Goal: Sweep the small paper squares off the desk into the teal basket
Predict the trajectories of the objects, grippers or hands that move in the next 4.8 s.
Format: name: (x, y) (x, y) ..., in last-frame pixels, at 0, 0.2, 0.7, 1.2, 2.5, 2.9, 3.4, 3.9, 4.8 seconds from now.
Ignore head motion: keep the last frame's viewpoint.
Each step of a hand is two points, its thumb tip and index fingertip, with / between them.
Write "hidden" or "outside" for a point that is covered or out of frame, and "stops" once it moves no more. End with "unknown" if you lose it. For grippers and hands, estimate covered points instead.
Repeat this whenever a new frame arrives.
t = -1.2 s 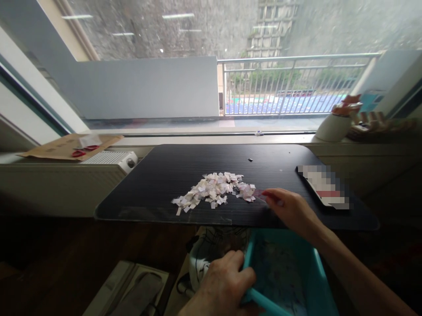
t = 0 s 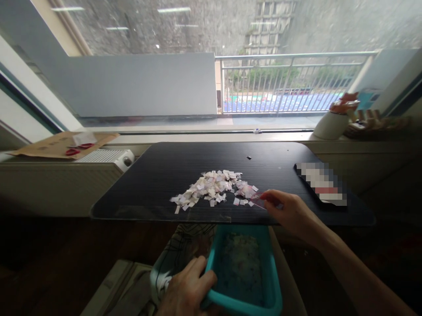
translucent pink plastic scraper: (258, 202) (261, 203) (264, 206) (255, 203) (260, 206) (264, 204) (263, 208) (261, 220) (253, 206)
left hand: (206, 299)/(211, 293) (208, 301)/(214, 295) (212, 294)/(215, 290) (212, 289)/(214, 284) (212, 290)/(214, 287) (212, 290)/(214, 287) (212, 288)/(214, 287) (213, 287)/(214, 285) (211, 290)/(214, 285)
right hand: (265, 205)/(259, 202) (269, 206)/(263, 203) (271, 208)/(266, 207) (262, 206)/(256, 204) (268, 207)/(264, 207) (272, 206)/(268, 206) (270, 209)/(266, 209) (267, 219)/(263, 223) (261, 205)/(256, 205)

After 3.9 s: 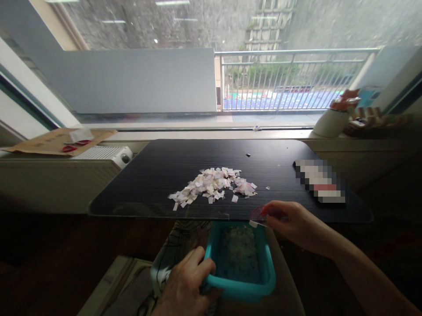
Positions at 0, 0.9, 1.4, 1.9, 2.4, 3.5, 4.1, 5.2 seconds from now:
teal plastic basket: (239, 259) (242, 260) (241, 259) (240, 258) (240, 259) (244, 258) (247, 260) (247, 262)
translucent pink plastic scraper: (258, 217) (250, 203) (252, 203) (253, 207) (254, 211) (249, 199) (231, 197) (238, 199)
left hand: (210, 282)/(210, 281) (208, 285)/(211, 280) (210, 284)/(212, 281) (210, 281)/(211, 278) (211, 283)/(211, 279) (214, 279)/(215, 274) (222, 289)/(220, 278) (220, 289)/(220, 281)
right hand: (264, 216)/(261, 219) (258, 202)/(253, 202) (260, 203)/(256, 201) (259, 207)/(252, 207) (262, 213)/(254, 213) (258, 199)/(250, 197) (241, 196)/(234, 197) (245, 197)/(238, 198)

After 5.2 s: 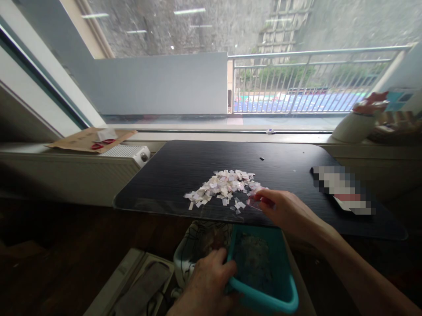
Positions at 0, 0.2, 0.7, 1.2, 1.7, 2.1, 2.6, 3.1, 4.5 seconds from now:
teal plastic basket: (261, 267) (261, 267) (260, 266) (260, 266) (256, 264) (254, 261) (258, 262) stops
translucent pink plastic scraper: (254, 202) (251, 202) (257, 198) (257, 205) (253, 204) (267, 216) (270, 221) (269, 219) (250, 204)
left hand: (233, 291)/(233, 283) (233, 292)/(232, 282) (231, 291)/(231, 282) (230, 289)/(231, 281) (222, 286)/(226, 280) stops
right hand: (262, 201)/(253, 200) (260, 202)/(252, 201) (264, 199)/(258, 199) (264, 205)/(257, 206) (261, 205)/(254, 207) (277, 217)/(267, 218) (279, 219)/(269, 220) (281, 220)/(271, 220) (257, 200)/(253, 201)

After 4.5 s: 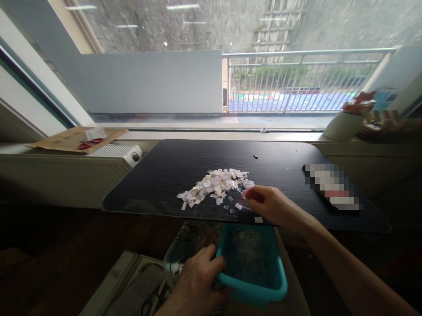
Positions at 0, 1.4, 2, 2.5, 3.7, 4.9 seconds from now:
teal plastic basket: (251, 262) (251, 262) (251, 263) (276, 276) (275, 271) (251, 262)
translucent pink plastic scraper: (243, 203) (262, 204) (264, 222) (231, 217) (226, 203) (264, 194)
left hand: (218, 284)/(220, 279) (218, 285)/(222, 278) (218, 283)/(220, 279) (246, 308)/(241, 286) (245, 304)/(240, 281) (217, 280)/(218, 279)
right hand: (250, 199)/(246, 200) (271, 203)/(264, 200) (273, 221)/(262, 216) (241, 214)/(234, 216) (233, 204)/(225, 205) (269, 195)/(263, 192)

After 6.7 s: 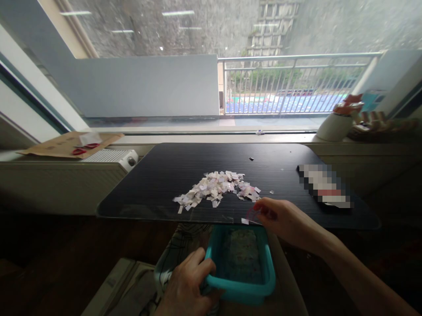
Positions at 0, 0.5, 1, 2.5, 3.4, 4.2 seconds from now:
teal plastic basket: (240, 262) (242, 263) (252, 267) (257, 267) (261, 267) (265, 269)
translucent pink plastic scraper: (254, 215) (264, 195) (258, 203) (242, 203) (226, 211) (221, 213)
left hand: (210, 285)/(212, 283) (212, 286)/(213, 282) (219, 294)/(220, 290) (226, 300)/(224, 284) (235, 302)/(232, 284) (238, 302)/(234, 282)
right hand: (261, 216)/(254, 215) (268, 196)/(263, 192) (263, 203)/(257, 200) (247, 202)/(242, 199) (235, 209)/(231, 207) (227, 211)/(222, 212)

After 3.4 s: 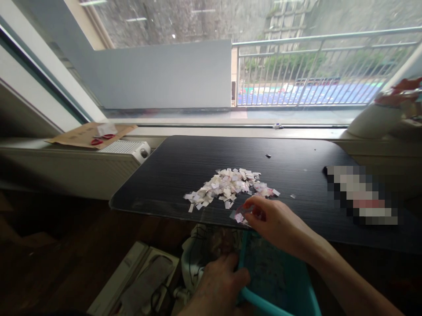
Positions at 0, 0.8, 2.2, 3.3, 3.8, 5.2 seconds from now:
teal plastic basket: (276, 277) (282, 282) (261, 274) (262, 271) (262, 272) (267, 272)
translucent pink plastic scraper: (240, 214) (235, 217) (252, 212) (272, 223) (257, 211) (280, 222)
left hand: (247, 311)/(243, 290) (250, 313)/(246, 290) (222, 296)/(226, 289) (223, 293)/(227, 289) (223, 295)/(227, 289) (231, 289)/(233, 287)
right hand: (251, 213)/(246, 209) (242, 215)/(236, 214) (260, 211)/(255, 211) (281, 225)/(272, 223) (265, 212)/(260, 210) (293, 226)/(283, 221)

